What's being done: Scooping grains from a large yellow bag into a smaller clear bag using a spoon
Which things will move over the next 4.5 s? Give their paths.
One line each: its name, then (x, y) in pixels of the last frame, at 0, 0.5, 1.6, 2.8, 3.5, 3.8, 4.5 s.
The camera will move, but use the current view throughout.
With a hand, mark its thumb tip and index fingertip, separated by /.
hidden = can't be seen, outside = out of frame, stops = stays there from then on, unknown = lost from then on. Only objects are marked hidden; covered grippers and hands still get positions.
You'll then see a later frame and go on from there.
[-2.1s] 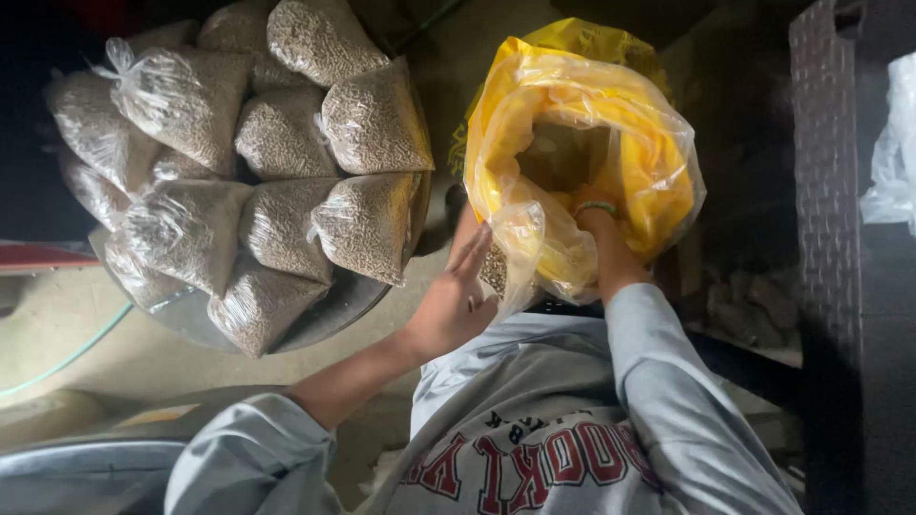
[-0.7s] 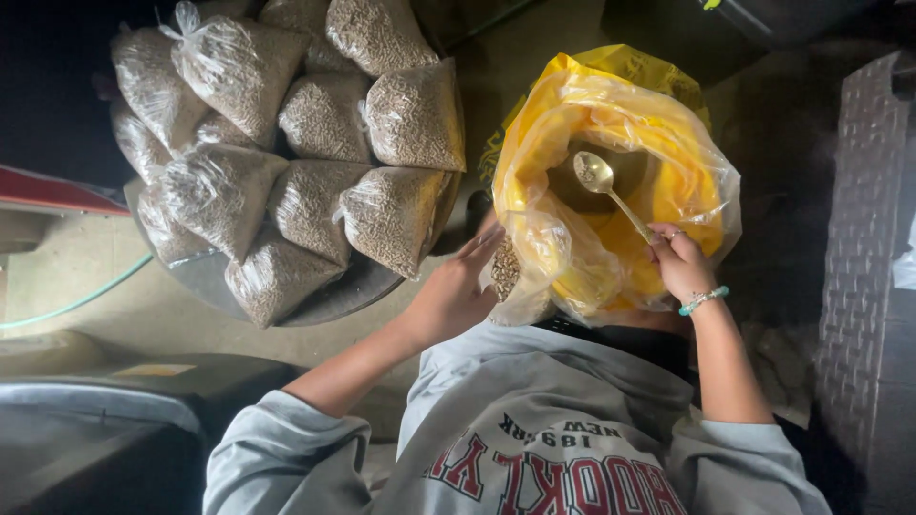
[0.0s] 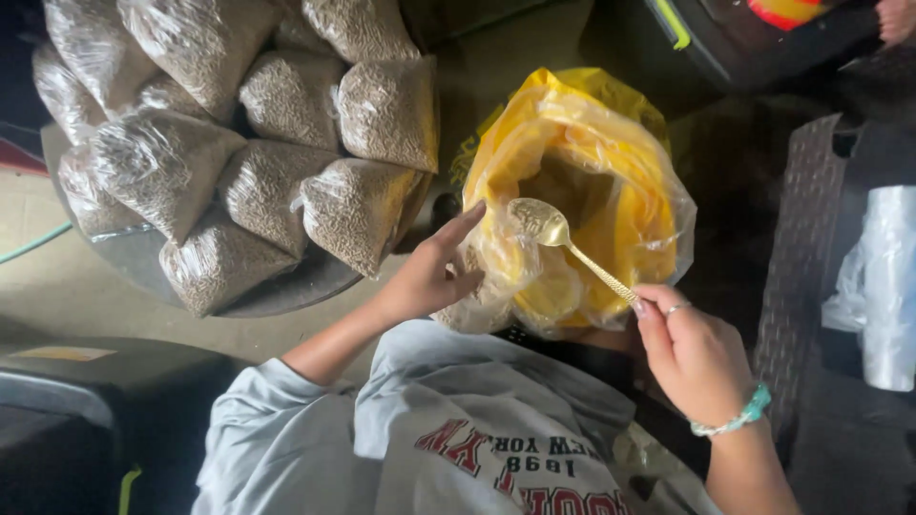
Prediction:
gold metal spoon: (575, 250) (597, 194) (569, 212) (543, 249) (566, 194) (562, 197) (552, 202)
small open clear bag of grains: (487, 280) (466, 267) (453, 276) (450, 278) (442, 274) (444, 271) (452, 270)
left hand: (472, 281)/(484, 210) (442, 299)/(453, 227) (432, 285)/(451, 263) (433, 298)/(427, 237) (421, 304)/(432, 232) (422, 307)/(433, 241) (424, 299)/(426, 230)
right hand: (643, 313)/(640, 291) (672, 221)/(668, 214) (596, 251)/(588, 239) (602, 311)/(585, 283) (590, 206)/(589, 210) (532, 193)/(546, 188) (570, 226)/(564, 225)

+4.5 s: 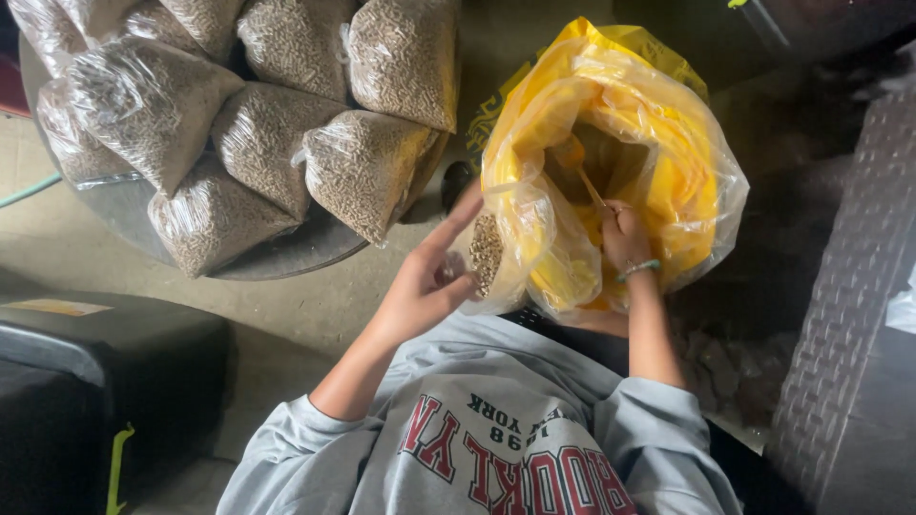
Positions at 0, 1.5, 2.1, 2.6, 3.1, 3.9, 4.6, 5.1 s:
gold metal spoon: (588, 183) (610, 181) (588, 172) (576, 168) (596, 182) (539, 244) hidden hidden
small open clear bag of grains: (495, 255) (491, 242) (471, 240) (469, 236) (478, 240) (480, 252) (466, 240) (466, 236)
left hand: (463, 284)/(469, 209) (471, 266)/(474, 200) (447, 272)/(463, 220) (448, 274)/(458, 213) (455, 285)/(455, 203) (478, 292)/(463, 199) (455, 295)/(445, 206) (451, 287)/(439, 201)
right hand: (606, 210)/(598, 208) (652, 236)/(646, 220) (535, 168)/(541, 170) (591, 199)/(587, 197) (615, 222)/(605, 223) (596, 292)/(587, 270) (580, 163)/(583, 159) (538, 186)/(544, 184)

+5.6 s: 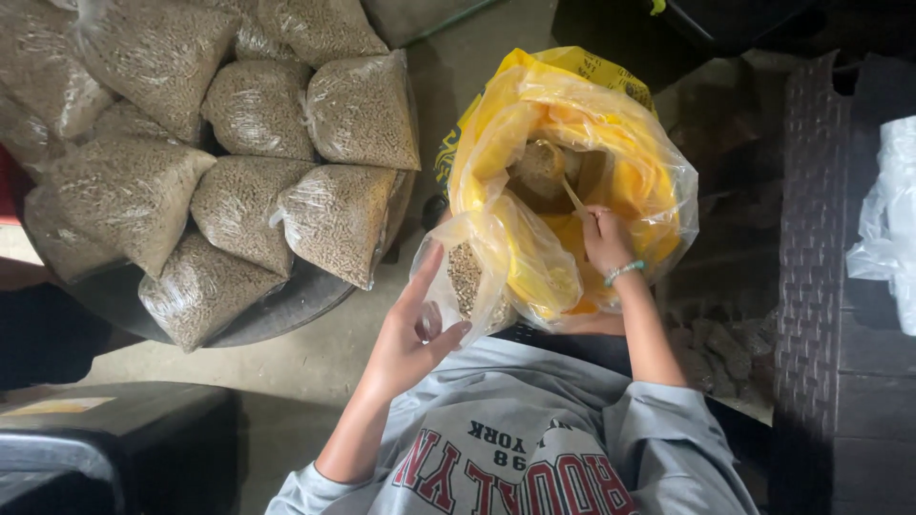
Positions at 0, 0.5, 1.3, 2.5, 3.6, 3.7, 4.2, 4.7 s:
gold metal spoon: (567, 186) (590, 193) (561, 202) hidden (578, 193) (583, 193) (543, 245) (566, 205)
small open clear bag of grains: (465, 275) (467, 282) (462, 286) (456, 271) (461, 286) (459, 288) (452, 287) (452, 284)
left hand: (463, 328)/(435, 247) (464, 324)/(436, 244) (458, 325)/(432, 248) (438, 290)/(439, 248) (451, 312)/(442, 255) (450, 313)/(441, 256) (446, 315)/(428, 238) (439, 325)/(429, 246)
right hand: (586, 219)/(578, 217) (619, 237)/(603, 233) (599, 240)/(596, 238) (502, 195)/(506, 200) (608, 229)/(592, 235) (619, 233)/(601, 237) (596, 291)/(588, 281) (596, 217)/(600, 219)

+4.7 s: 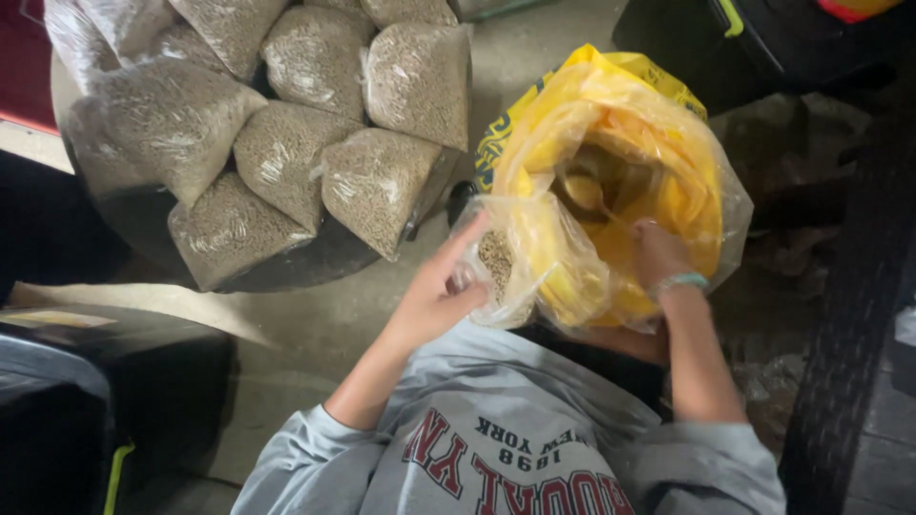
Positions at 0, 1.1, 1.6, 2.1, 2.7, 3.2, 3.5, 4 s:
gold metal spoon: (604, 209) (582, 185) (626, 207) (634, 213) (615, 220) (576, 241) (599, 204) hidden
small open clear bag of grains: (501, 260) (506, 254) (511, 271) (511, 280) (500, 266) (493, 262) (500, 267) (497, 248)
left hand: (478, 298)/(486, 218) (490, 289)/(491, 207) (490, 302)/(499, 223) (504, 310)/(503, 230) (492, 295)/(476, 204) (487, 297)/(477, 207) (488, 292)/(496, 228) (477, 276)/(485, 215)
right hand: (633, 226)/(634, 230) (603, 192)/(603, 194) (645, 251)/(635, 236) (659, 267)/(650, 247) (662, 288)/(649, 259) (632, 297)/(615, 271) (629, 242)/(625, 241) (607, 200)/(617, 188)

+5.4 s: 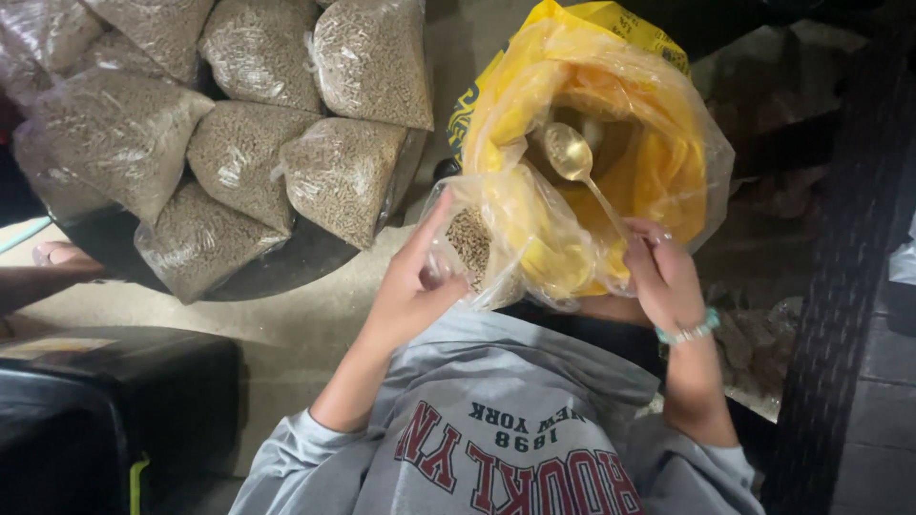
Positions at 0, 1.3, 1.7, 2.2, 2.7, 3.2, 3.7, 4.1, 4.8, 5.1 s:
gold metal spoon: (591, 185) hidden hidden (572, 168) (586, 175) (537, 249) (557, 172) (564, 172) (576, 171) (581, 181)
left hand: (463, 286)/(449, 196) (456, 270)/(440, 190) (458, 275)/(444, 196) (457, 288)/(443, 206) (460, 297)/(443, 212) (462, 294)/(437, 199) (458, 297)/(438, 208) (448, 288)/(419, 208) (454, 289)/(431, 207) (456, 288)/(430, 206)
right hand: (633, 243)/(621, 226) (595, 155)/(606, 149) (557, 194)/(564, 184) (585, 194)/(583, 187) (613, 219)/(603, 213) (615, 297)/(599, 274) (568, 209)/(572, 184) (547, 177)/(544, 176) (592, 195)/(588, 188) (611, 238)/(601, 219)

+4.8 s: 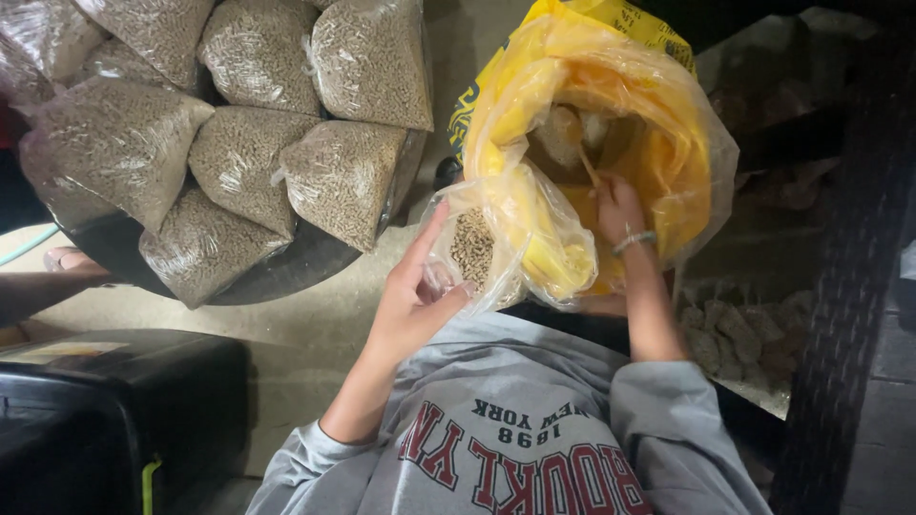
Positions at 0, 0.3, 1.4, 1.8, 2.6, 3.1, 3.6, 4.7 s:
gold metal spoon: (584, 160) (592, 173) (628, 207) (604, 181) (555, 155) (553, 150) (573, 165) (575, 164)
small open clear bag of grains: (474, 248) (473, 249) (514, 230) (497, 238) (499, 258) (484, 256) (479, 262) (477, 258)
left hand: (466, 290)/(441, 208) (468, 289)/(439, 207) (495, 264)/(471, 201) (474, 257)/(487, 220) (510, 246)/(493, 242) (460, 281)/(476, 203) (446, 301)/(456, 217) (458, 282)/(464, 199)
right hand: (601, 184)/(597, 176) (624, 230)/(612, 211) (646, 246)/(653, 225) (622, 205)/(629, 198) (570, 163)/(565, 161) (563, 171)/(566, 162) (596, 190)/(588, 190) (614, 187)/(610, 183)

